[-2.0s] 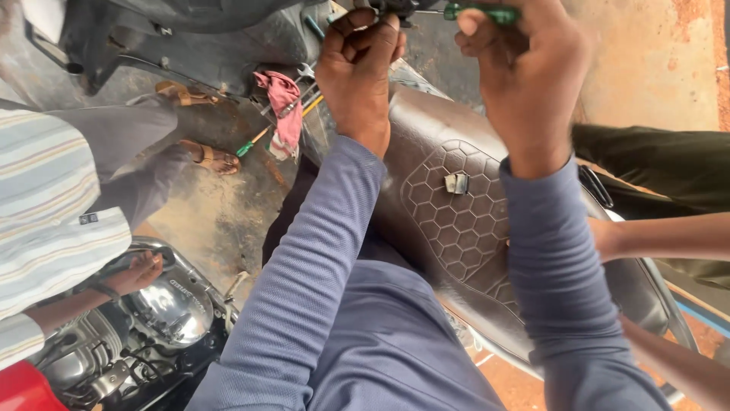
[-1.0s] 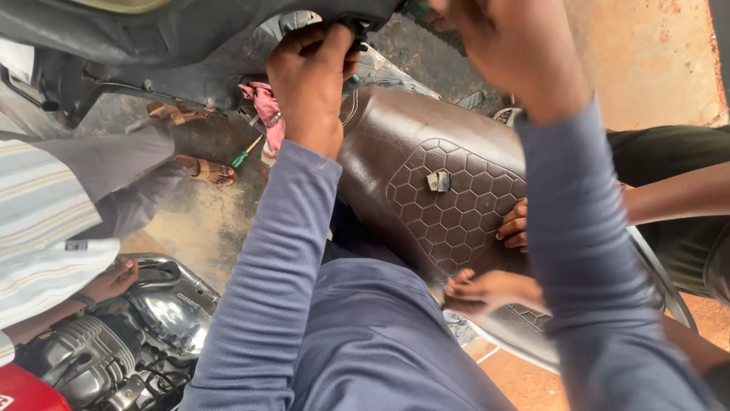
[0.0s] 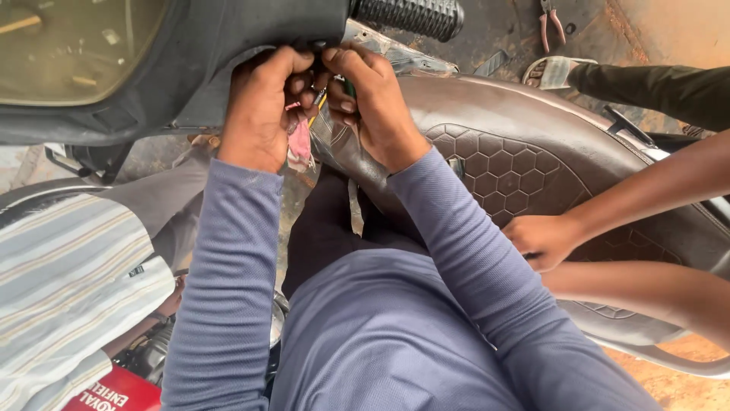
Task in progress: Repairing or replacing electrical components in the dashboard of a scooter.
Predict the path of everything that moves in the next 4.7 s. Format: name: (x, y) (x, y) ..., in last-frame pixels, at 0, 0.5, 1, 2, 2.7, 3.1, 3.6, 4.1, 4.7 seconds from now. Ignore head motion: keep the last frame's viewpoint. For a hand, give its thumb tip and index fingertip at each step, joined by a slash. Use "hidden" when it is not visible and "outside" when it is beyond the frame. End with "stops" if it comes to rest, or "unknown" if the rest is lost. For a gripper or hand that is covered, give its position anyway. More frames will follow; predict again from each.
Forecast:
green-handled screwdriver: (350, 88) hidden hidden (347, 135) (425, 175) (470, 198) (468, 176) (411, 223) (382, 149)
worn grey-white switch: (318, 55) (294, 52) (287, 55) (310, 139) (483, 171) (499, 170) stops
black plastic switch: hidden hidden hidden hidden (467, 221) (427, 204) (442, 184) (412, 183) (356, 104)
left hand: (302, 50)/(301, 66) (279, 50)/(277, 53) (268, 56)/(271, 55) (304, 36)/(309, 35) (257, 34)/(272, 37) (256, 38)/(262, 38) (267, 35)/(266, 30) (299, 51)/(301, 50) (301, 48)/(308, 46)
right hand: (347, 39)/(337, 51) (315, 41)/(310, 45) (294, 60)/(285, 52) (329, 124)/(327, 127) (490, 169)/(497, 146) (444, 204)/(450, 183) (446, 189)/(432, 176) (435, 163)/(403, 158) (369, 95)/(369, 97)

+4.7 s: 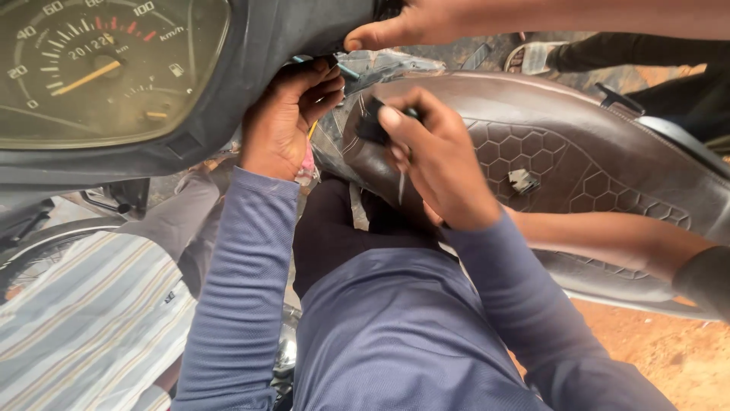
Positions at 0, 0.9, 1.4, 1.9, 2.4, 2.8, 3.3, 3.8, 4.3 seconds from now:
green-handled screwdriver: (405, 166) (384, 103) (392, 86) (391, 85) (385, 83) (374, 79) (374, 77) (370, 74) (383, 78)
black plastic switch: (374, 121) (354, 84) (351, 68) (349, 68) (349, 65) (353, 58) (352, 45) stops
left hand: (316, 71)/(322, 67) (318, 68)/(326, 67) (317, 67)/(327, 66) (318, 68)/(326, 67) (327, 66)/(328, 61) (341, 90)/(344, 50) (353, 84)/(341, 32) (350, 93)/(342, 25) (335, 60)/(327, 40)
right hand: (390, 115)/(388, 116) (360, 80)/(359, 74) (365, 59)/(374, 62) (365, 57)/(372, 59) (356, 57)/(366, 49) (350, 66)/(354, 52) (349, 59)/(360, 39) (346, 55)/(343, 33) (353, 55)/(368, 36)

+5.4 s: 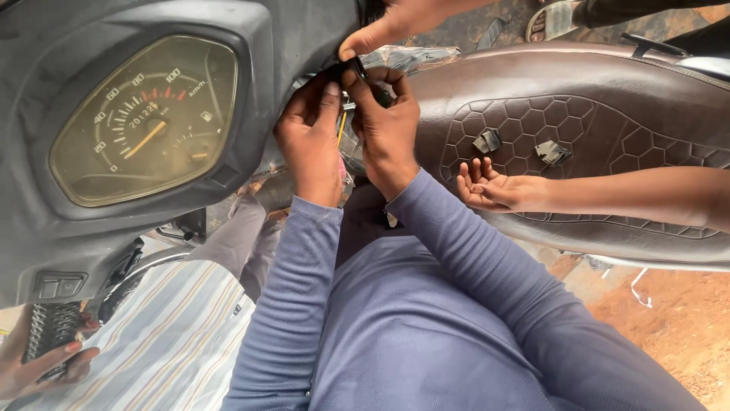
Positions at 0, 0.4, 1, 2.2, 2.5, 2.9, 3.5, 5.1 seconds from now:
black plastic switch: (346, 70) (334, 74) (335, 67) hidden hidden hidden (369, 9) outside
left hand: (331, 88)/(330, 76) (330, 93)/(327, 76) (331, 83)/(322, 76) (335, 35)/(318, 30) (347, 49)/(333, 33) (346, 35)/(341, 37) (366, 33)/(348, 29) (375, 69)/(370, 13)
right hand: (355, 73)/(368, 76) (351, 65)/(345, 66) (347, 65)/(348, 68) (363, 27)/(363, 40) (370, 26)/(368, 39) (371, 17)/(367, 30) (385, 5)/outside (374, 21)/(391, 5)

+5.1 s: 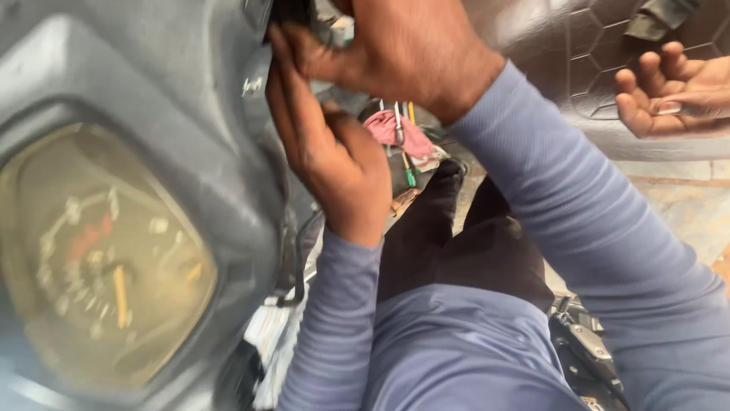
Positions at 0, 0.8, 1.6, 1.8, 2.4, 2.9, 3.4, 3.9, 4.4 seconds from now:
green-handled screwdriver: hidden outside (381, 53) (380, 39) (379, 38) hidden hidden hidden (362, 60)
black plastic switch: (292, 14) (308, 12) (304, 51) (307, 37) (302, 44) (289, 51) (294, 55) (289, 56) (289, 41)
left hand: (328, 118)/(282, 52) (314, 76)/(300, 55) (279, 97)/(295, 59) (303, 80)/(305, 55) (296, 82)/(303, 68) (283, 85)/(295, 71) (274, 91)/(295, 71) (279, 90)/(287, 77) (292, 92)/(289, 71)
right hand: (307, 46)/(326, 9) (314, 40)/outside (321, 48)/(325, 31) (325, 33)/(319, 8) (325, 30)/(313, 16) (309, 37)/(295, 17) (312, 67)/(312, 47) (300, 45)/(295, 39) (298, 45)/(304, 32)

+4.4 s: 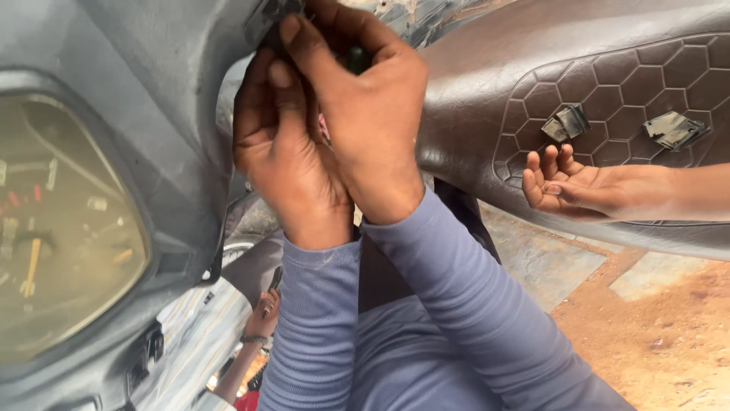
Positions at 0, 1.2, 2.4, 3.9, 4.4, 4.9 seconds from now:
green-handled screwdriver: (357, 59) (329, 168) (266, 179) (252, 63) (242, 106) hidden
black plastic switch: (281, 21) (297, 75) (291, 70) hidden (242, 4) outside
right hand: (291, 28)/(298, 15) (265, 176)/(280, 118) (204, 153)/(222, 122) (205, 65)/(224, 44) (191, 98)/(199, 71) (245, 71)/(229, 57)

